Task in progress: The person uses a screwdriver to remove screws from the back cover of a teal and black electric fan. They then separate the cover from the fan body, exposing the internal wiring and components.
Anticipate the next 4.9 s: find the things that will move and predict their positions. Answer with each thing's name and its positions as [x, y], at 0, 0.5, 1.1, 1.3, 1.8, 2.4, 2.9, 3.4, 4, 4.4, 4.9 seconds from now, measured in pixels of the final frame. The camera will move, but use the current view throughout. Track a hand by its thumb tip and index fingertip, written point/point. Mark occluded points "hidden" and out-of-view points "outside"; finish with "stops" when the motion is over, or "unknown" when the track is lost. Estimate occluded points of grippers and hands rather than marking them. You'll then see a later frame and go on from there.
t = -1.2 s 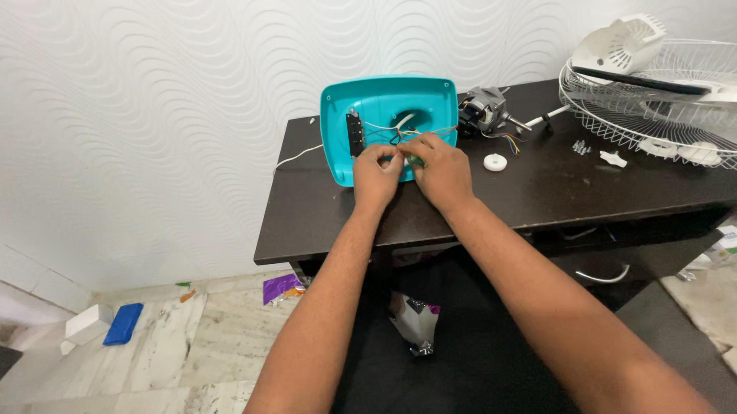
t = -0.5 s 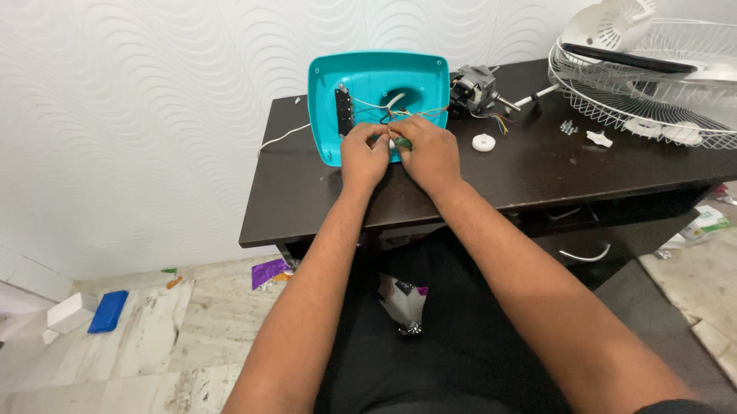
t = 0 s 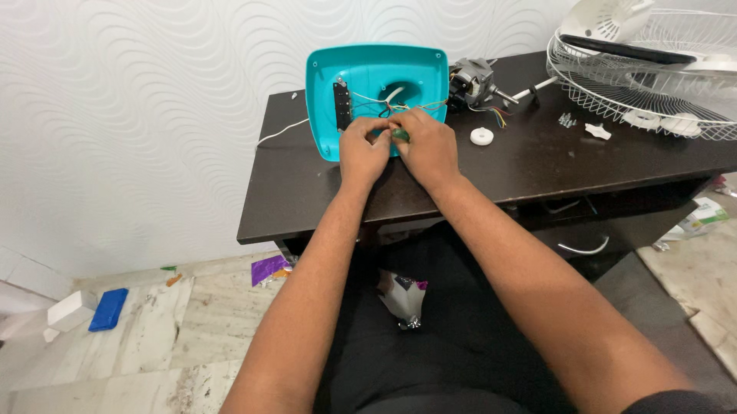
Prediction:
green-handled screwdriver: [400, 135] [399, 132] [398, 129] [399, 130] [401, 125] [400, 127] [400, 126] [401, 132] [406, 126] [414, 122] [421, 120]
left hand: [388, 132]/[389, 124] [389, 131]/[389, 121] [389, 130]/[392, 121] [390, 132]/[395, 120] [392, 140]/[398, 110] [400, 136]/[403, 111] [398, 136]/[400, 109] [396, 137]/[397, 116] [400, 137]/[400, 115] [402, 142]/[393, 110] [401, 145]/[395, 123]
right hand: [393, 133]/[393, 123] [392, 131]/[398, 122] [393, 131]/[400, 119] [395, 129]/[400, 118] [396, 126]/[401, 113] [398, 124]/[403, 116] [400, 126]/[406, 116] [394, 134]/[400, 123] [399, 129]/[404, 120] [410, 118]/[410, 106] [419, 113]/[420, 108]

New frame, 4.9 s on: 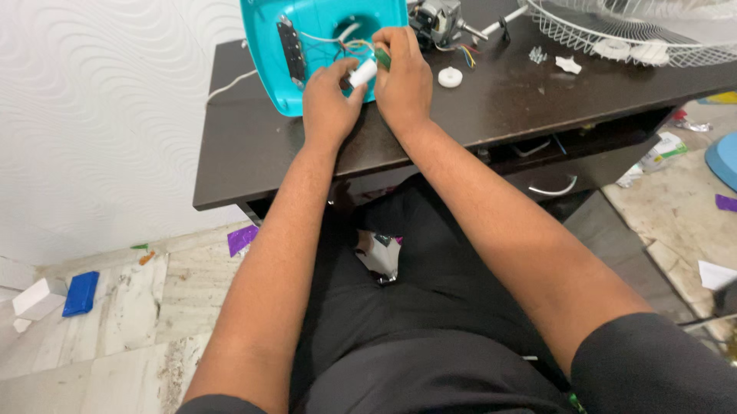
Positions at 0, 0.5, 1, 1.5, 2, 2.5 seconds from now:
green-handled screwdriver: [382, 56] [383, 54] [496, 87] [539, 83] [501, 131] [501, 105]
left hand: [365, 90]/[355, 65] [359, 86]/[349, 62] [358, 81]/[351, 75] [352, 84]/[347, 80] stops
right hand: [380, 49]/[381, 42] [371, 44]/[381, 34] [482, 83]/[492, 81] [535, 90]/[545, 81] [501, 127]/[514, 104] [494, 109]/[516, 88]

